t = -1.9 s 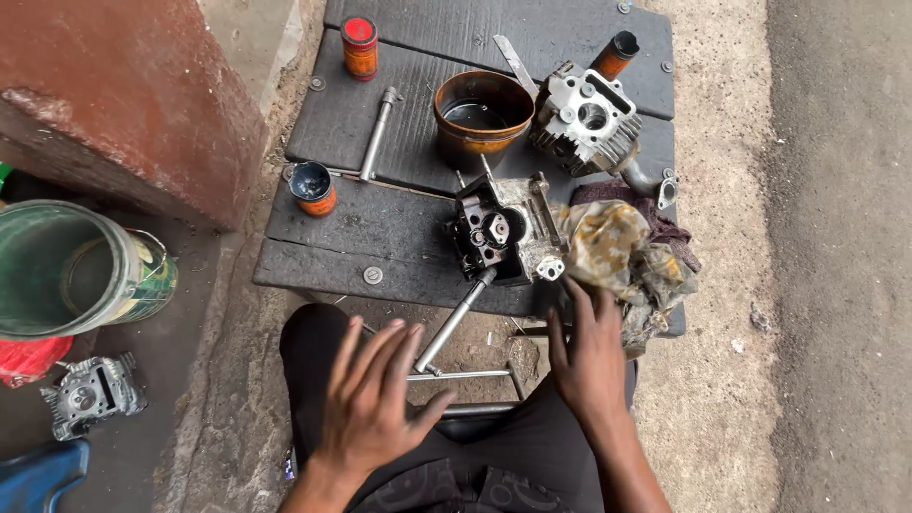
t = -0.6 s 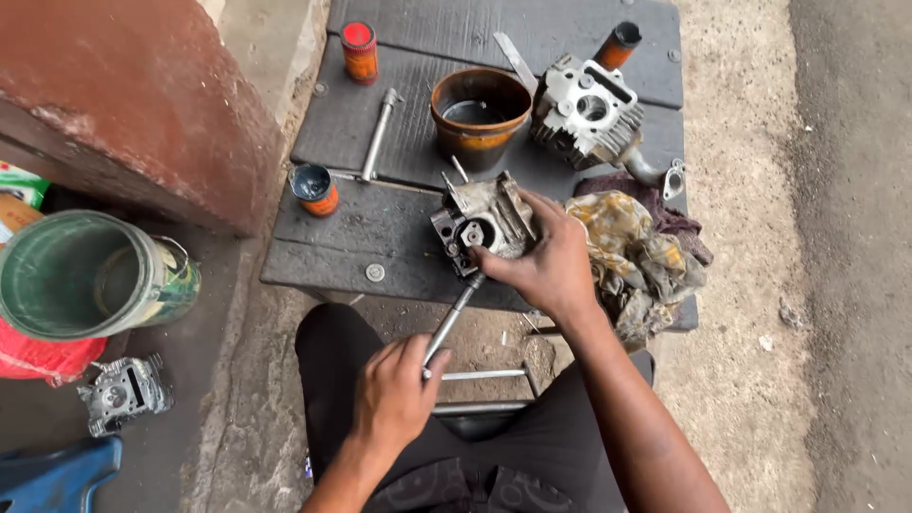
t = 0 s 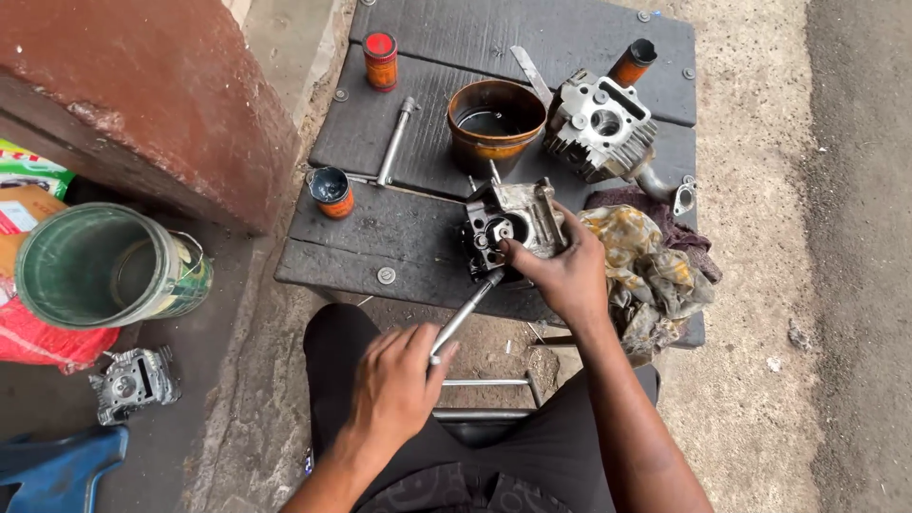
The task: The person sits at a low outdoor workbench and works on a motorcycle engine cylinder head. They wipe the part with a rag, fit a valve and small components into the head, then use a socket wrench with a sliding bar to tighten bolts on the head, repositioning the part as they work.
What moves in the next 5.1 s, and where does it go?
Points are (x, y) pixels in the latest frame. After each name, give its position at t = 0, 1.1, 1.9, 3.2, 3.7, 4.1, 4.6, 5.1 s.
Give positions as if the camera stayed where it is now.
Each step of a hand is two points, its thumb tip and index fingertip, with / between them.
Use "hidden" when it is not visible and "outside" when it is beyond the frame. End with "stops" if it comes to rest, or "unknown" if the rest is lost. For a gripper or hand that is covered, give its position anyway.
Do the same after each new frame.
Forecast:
T-handle socket wrench with sliding bar: (462, 316) (444, 314) (435, 315) (431, 324) (404, 334) (412, 330) (426, 323) (439, 310)
grimy cylinder head with studs: (513, 228) (512, 227) (505, 225) (501, 233) (490, 244) (501, 243) (501, 237) (508, 222)
left hand: (444, 341)/(441, 356) (415, 409)/(422, 363) (414, 402)/(418, 358) (400, 413)/(414, 362) (348, 360)/(350, 316) unknown
right hand: (503, 249)/(551, 204) (503, 246)/(555, 200) (496, 245)/(554, 201) (504, 258)/(542, 212) (491, 270)/(532, 220) (499, 268)/(538, 221) (495, 266)/(538, 218) (499, 251)/(547, 210)

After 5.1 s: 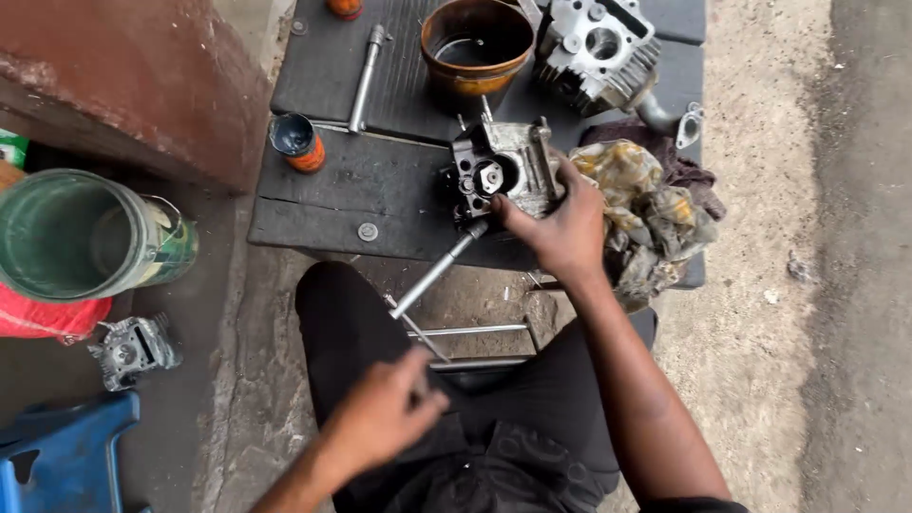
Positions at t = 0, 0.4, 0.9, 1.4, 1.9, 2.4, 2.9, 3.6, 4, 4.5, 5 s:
left hand: (411, 361)/(404, 317) (444, 383)/(444, 351) (393, 333)/(390, 285) (442, 404)/(435, 351) (394, 340)/(390, 281) (425, 369)/(424, 342) (416, 362)/(415, 302) (409, 347)/(403, 299) (397, 345)/(394, 302) (420, 383)/(433, 321) (414, 363)/(414, 318)

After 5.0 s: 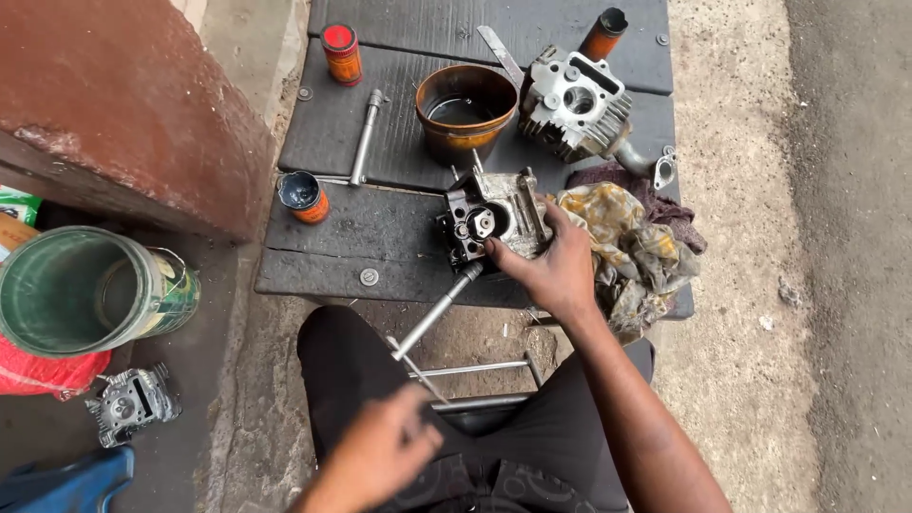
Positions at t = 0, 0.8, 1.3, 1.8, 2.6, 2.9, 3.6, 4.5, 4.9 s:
left hand: (417, 402)/(415, 357) (445, 446)/(445, 392) (384, 366)/(377, 319) (439, 442)/(437, 400) (392, 378)/(400, 345) (422, 412)/(431, 358) (400, 383)/(389, 329) (427, 424)/(430, 386) (426, 415)/(439, 369)

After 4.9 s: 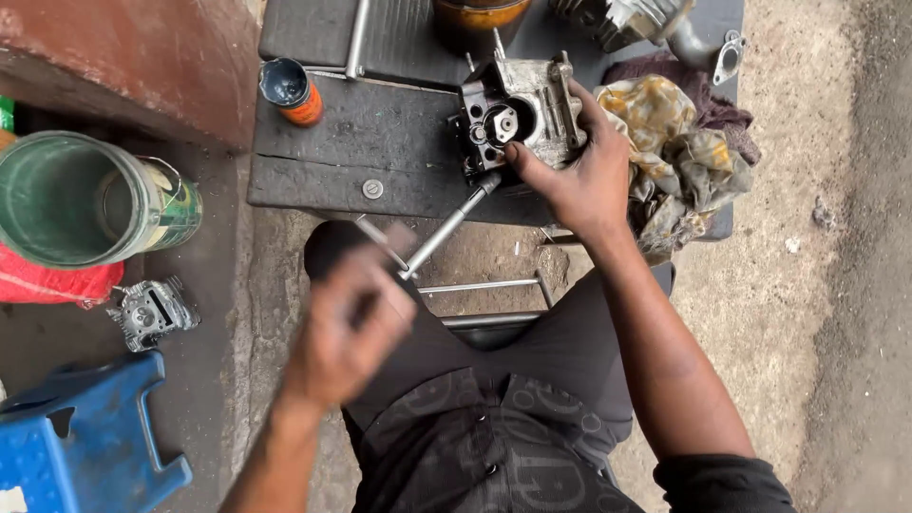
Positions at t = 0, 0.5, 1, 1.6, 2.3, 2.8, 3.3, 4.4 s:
T-handle socket wrench with sliding bar: (449, 227) (454, 235) (451, 235) (449, 239) (452, 236) (446, 237) (453, 237) (446, 246)
left hand: (436, 352)/(450, 305) (394, 297)/(389, 246) (444, 369)/(449, 329) (443, 354)/(443, 314) (442, 367)/(440, 332) (410, 310)/(414, 265) (437, 347)/(440, 315) (412, 318)/(408, 274)

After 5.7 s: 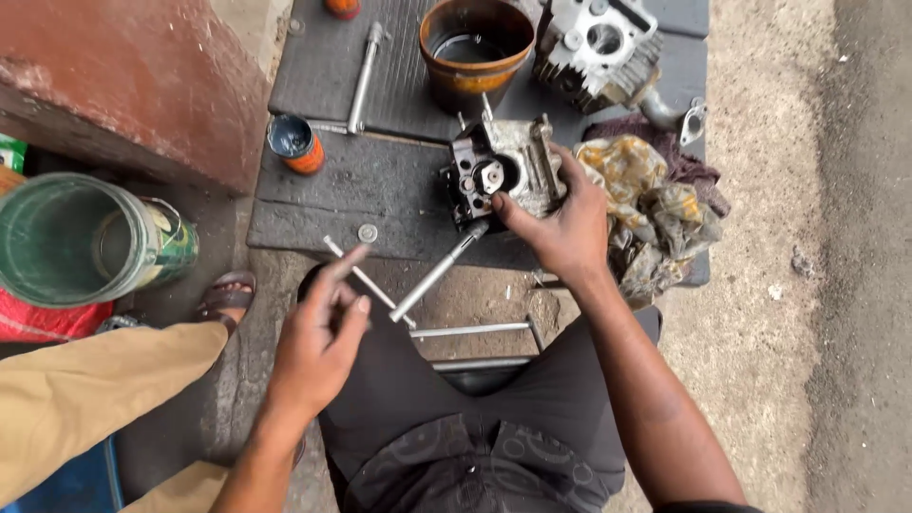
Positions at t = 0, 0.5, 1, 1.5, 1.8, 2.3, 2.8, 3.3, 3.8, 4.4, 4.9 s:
left hand: (410, 347)/(414, 286) (419, 358)/(415, 320) (399, 342)/(402, 308) (431, 392)/(427, 343) (411, 367)/(414, 315) (396, 342)/(390, 318) (416, 376)/(417, 344) (390, 331)/(397, 285) (434, 395)/(432, 359) (396, 346)/(400, 315) (423, 395)/(438, 317)
right hand: (496, 202)/(546, 148) (496, 199)/(552, 130) (493, 204)/(548, 143) (490, 199)/(546, 138) (489, 198)/(550, 120) (494, 205)/(546, 142) (489, 199)/(545, 138) (493, 204)/(546, 141) (493, 199)/(548, 133) (489, 195)/(550, 113) (490, 206)/(544, 144)

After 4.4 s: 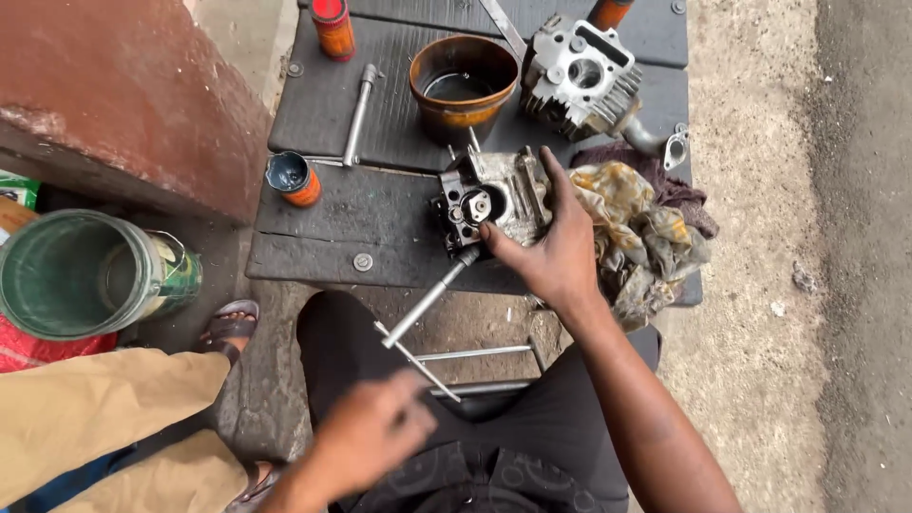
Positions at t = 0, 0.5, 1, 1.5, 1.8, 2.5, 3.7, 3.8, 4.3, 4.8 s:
left hand: (393, 373)/(397, 341) (419, 422)/(434, 344) (403, 381)/(398, 341) (416, 414)/(430, 364) (405, 403)/(410, 361) (391, 367)/(395, 316) (433, 414)/(436, 370) (428, 405)/(443, 340) (392, 371)/(382, 326) (427, 416)/(438, 342)
right hand: (484, 226)/(541, 150) (485, 237)/(537, 178) (488, 228)/(542, 168) (488, 247)/(540, 183) (489, 245)/(541, 182) (492, 240)/(546, 182) (489, 225)/(540, 167) (489, 228)/(539, 171) stops

